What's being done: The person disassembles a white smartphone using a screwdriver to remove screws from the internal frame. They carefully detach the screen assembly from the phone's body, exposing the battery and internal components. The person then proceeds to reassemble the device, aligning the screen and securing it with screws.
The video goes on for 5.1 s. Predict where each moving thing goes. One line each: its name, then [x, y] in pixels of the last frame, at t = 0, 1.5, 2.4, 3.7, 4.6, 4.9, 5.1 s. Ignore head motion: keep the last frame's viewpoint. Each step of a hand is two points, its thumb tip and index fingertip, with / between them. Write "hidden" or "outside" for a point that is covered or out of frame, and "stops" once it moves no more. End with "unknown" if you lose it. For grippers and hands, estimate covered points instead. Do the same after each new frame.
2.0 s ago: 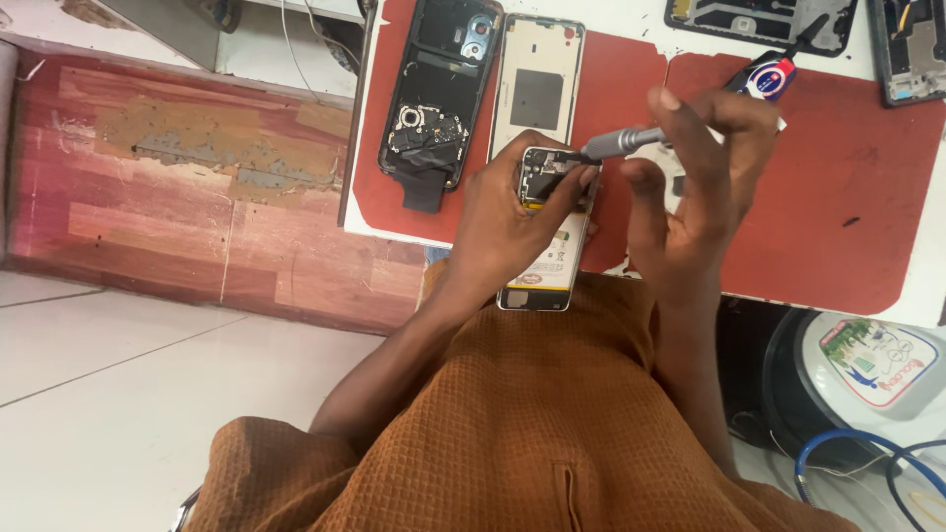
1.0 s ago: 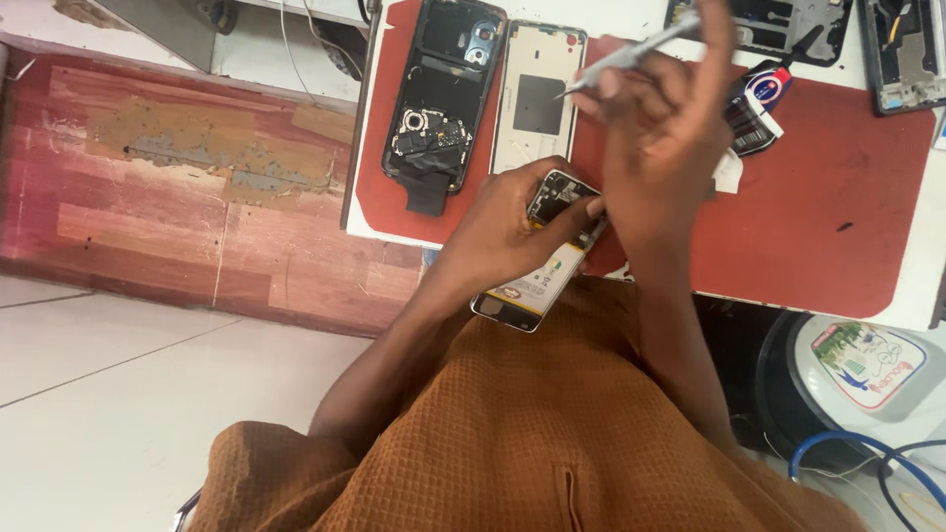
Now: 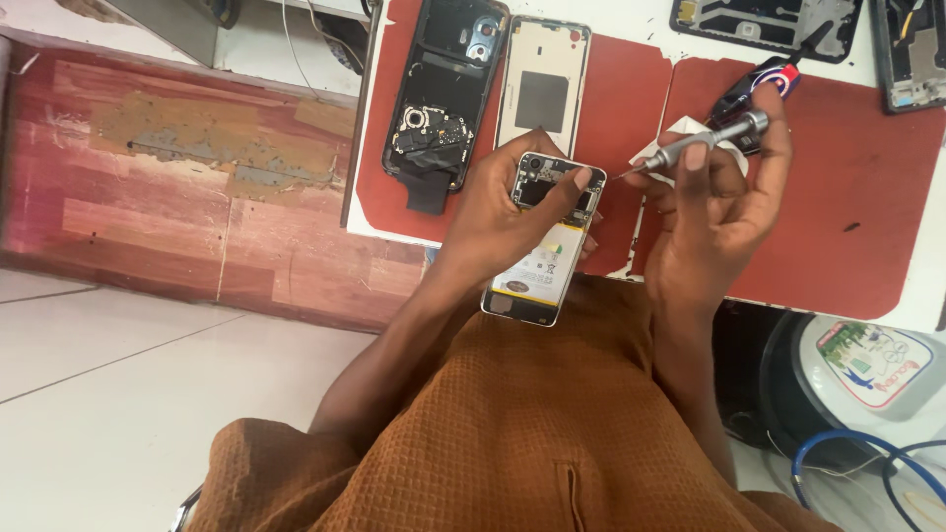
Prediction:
opened white smartphone: [542, 239] [547, 236] [551, 235] [544, 243] [515, 203] [522, 197] [526, 199]
silver precision screwdriver: [698, 143] [700, 158] [671, 178] [648, 169] [658, 220] [665, 231] [666, 235]
left hand: [587, 176]/[575, 178] [592, 170]/[574, 181] [596, 170]/[577, 179] [587, 177]/[566, 183] [488, 116]/[513, 114] [542, 148]/[518, 114] [549, 149]/[529, 113]
right hand: [693, 150]/[762, 103] [677, 165]/[794, 131] [648, 185]/[728, 147] [636, 178]/[693, 137] [546, 279]/[599, 199] [561, 272]/[605, 219] [562, 275]/[602, 227]

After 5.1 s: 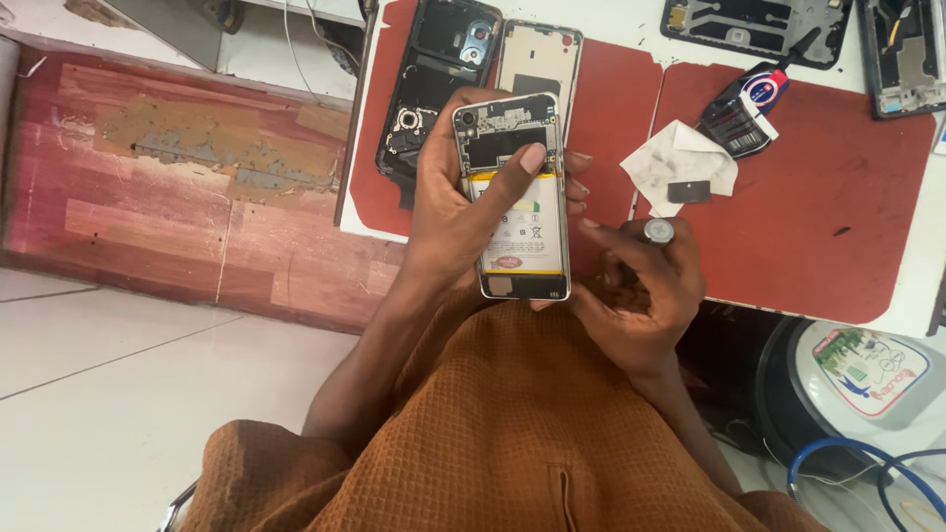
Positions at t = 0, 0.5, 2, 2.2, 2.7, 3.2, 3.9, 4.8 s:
opened white smartphone: [516, 198] [503, 181] [406, 158] [415, 158] [460, 186] [481, 196] [520, 221] [534, 231]
silver precision screwdriver: [656, 235] [623, 217] [556, 123] [549, 119] [604, 126] [647, 149] [675, 161] [671, 177]
small metal bracket: hidden hidden hidden hidden [546, 156] [558, 156] [599, 165] [560, 191]
left hand: [539, 148]/[519, 113] [513, 119]/[497, 87] [341, 82]/[373, 66] [321, 80]/[368, 30] [500, 146]/[505, 118] [522, 156]/[528, 165] [487, 143]/[507, 56] [504, 151]/[539, 81]
right hand: [553, 274]/[593, 227] [522, 270]/[565, 200] [514, 159]/[526, 149] [518, 139]/[531, 135] [562, 158]/[546, 162] [584, 162]/[585, 143] [614, 170]/[625, 169] [575, 197]/[594, 173]

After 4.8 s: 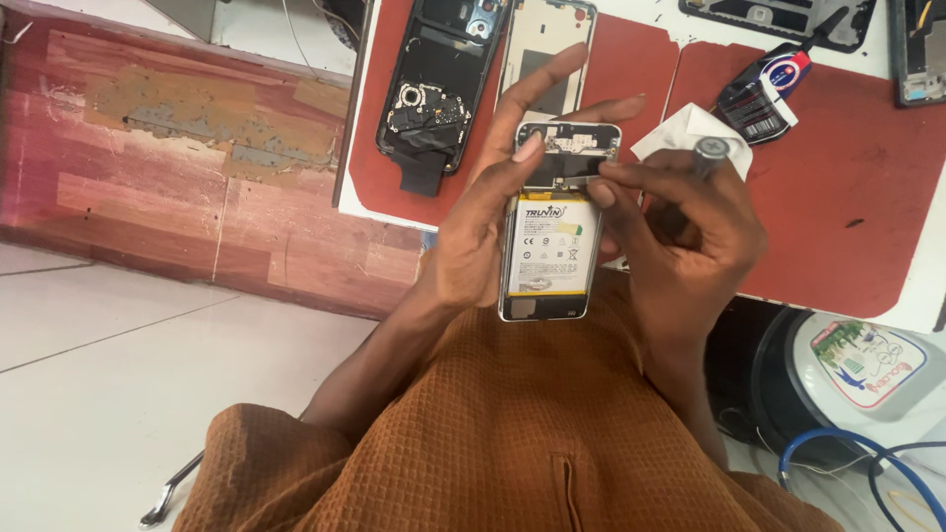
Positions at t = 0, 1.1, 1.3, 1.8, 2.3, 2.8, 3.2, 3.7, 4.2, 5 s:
opened white smartphone: [556, 222] [561, 243] [563, 245] [562, 242] [564, 241] [561, 240] [563, 239] [528, 199] [475, 167] [459, 164]
silver precision screwdriver: [701, 170] [728, 203] [727, 201] [699, 189] [664, 190] [668, 187] [671, 186] [682, 171] [692, 88] [635, 74]
small metal bracket: [582, 180] [591, 208] [591, 210] [590, 206] [591, 208] [594, 207] [598, 207] hidden hidden hidden
left hand: [530, 136]/[567, 62] [568, 245]/[586, 84] [575, 241]/[595, 82] [577, 213]/[577, 79] [565, 220]/[573, 84] [600, 198]/[577, 71] [592, 207]/[574, 83] [557, 153]/[511, 26] [484, 117]/[426, 15] [473, 111]/[422, 15]
right hand: [598, 187]/[619, 163] [613, 219]/[635, 209] [608, 209]/[632, 203] [628, 208]/[642, 202] [619, 203]/[608, 204] [631, 202]/[607, 210] [615, 199]/[608, 207] [679, 164]/[672, 114] [648, 91]/[791, 16] [616, 75]/[703, 7]

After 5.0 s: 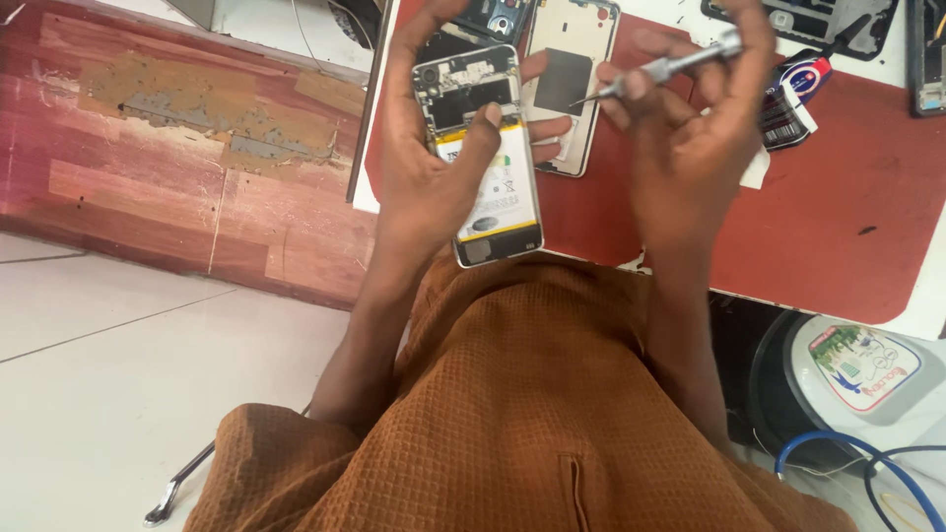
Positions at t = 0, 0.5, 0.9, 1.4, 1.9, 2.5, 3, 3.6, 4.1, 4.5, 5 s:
opened white smartphone: [482, 157] [540, 179] [539, 174] [539, 174] [543, 176] [542, 178] [540, 177] [543, 177] [538, 178] stops
silver precision screwdriver: [661, 69] [687, 122] [663, 118] [666, 118] [672, 116] [670, 133] [668, 134] [658, 141] [639, 136] [633, 136] [627, 136]
left hand: [498, 103]/[450, 3] [562, 135]/[529, 26] [556, 133]/[527, 39] [552, 141]/[530, 46] [557, 144]/[539, 51] [550, 144]/[536, 60] [552, 142]/[536, 58] [551, 144]/[536, 64] [556, 137]/[539, 46] [550, 143]/[535, 57] [549, 143]/[538, 54]
right hand: [642, 70]/[733, 2] [678, 120]/[775, 55] [655, 114]/[741, 55] [654, 114]/[737, 56] [659, 107]/[750, 52] [623, 127]/[758, 72] [628, 131]/[758, 82] [623, 145]/[733, 94] [640, 138]/[679, 95] [620, 142]/[681, 86] [609, 145]/[654, 88]

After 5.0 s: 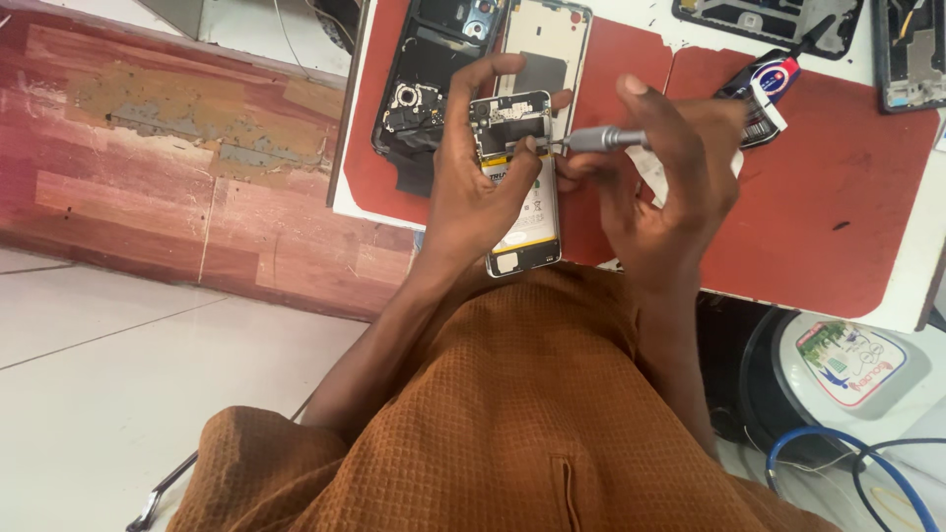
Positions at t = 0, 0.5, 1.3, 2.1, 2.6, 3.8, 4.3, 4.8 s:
opened white smartphone: [517, 183] [515, 187] [513, 188] [515, 188] [518, 187] [415, 127] [517, 192] [535, 170]
silver precision screwdriver: [603, 139] [599, 141] [588, 143] [597, 135] [606, 134] [595, 98] [674, 105] [710, 185]
left hand: [530, 147]/[516, 61] [526, 153]/[512, 70] [522, 143]/[507, 70] [526, 149]/[510, 68] [530, 152]/[513, 76] [404, 79]/outside [533, 158]/[511, 57] [446, 114]/[488, 91]
right hand: [586, 148]/[625, 92] [601, 133]/[627, 79] [594, 132]/[610, 87] [590, 132]/[628, 79] [594, 131]/[634, 77] [576, 104]/[662, 31] [648, 120]/[754, 54] [719, 196]/[770, 142]

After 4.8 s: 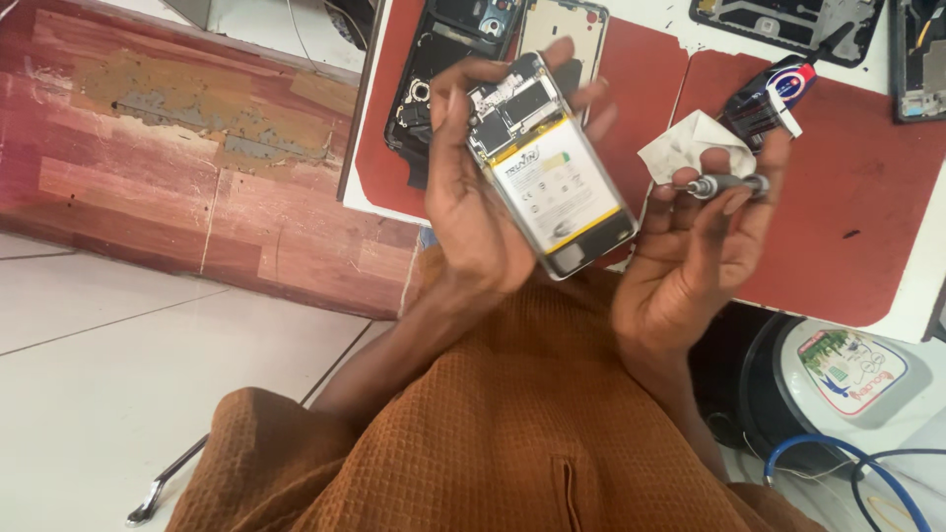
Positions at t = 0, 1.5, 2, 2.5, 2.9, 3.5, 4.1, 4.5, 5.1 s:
opened white smartphone: [547, 167] [623, 120] [620, 120] [620, 119] [622, 117] [626, 117] [624, 119] [624, 121] [615, 121]
silver precision screwdriver: [721, 186] [717, 159] [705, 160] [701, 160] [700, 158] [705, 159] [702, 160] [707, 166] [654, 184]
left hand: [459, 108]/[502, 86] [590, 172]/[580, 74] [589, 172]/[578, 72] [590, 173]/[576, 73] [592, 172]/[579, 72] [597, 173]/[585, 73] [592, 174]/[584, 72] stops
right hand: [732, 197]/[783, 144] [696, 165]/[818, 118] [681, 165]/[801, 116] [676, 164]/[795, 118] [684, 156]/[786, 114] [687, 155]/[790, 116] [684, 157]/[784, 117] [679, 162]/[793, 127] [642, 181]/[690, 136]

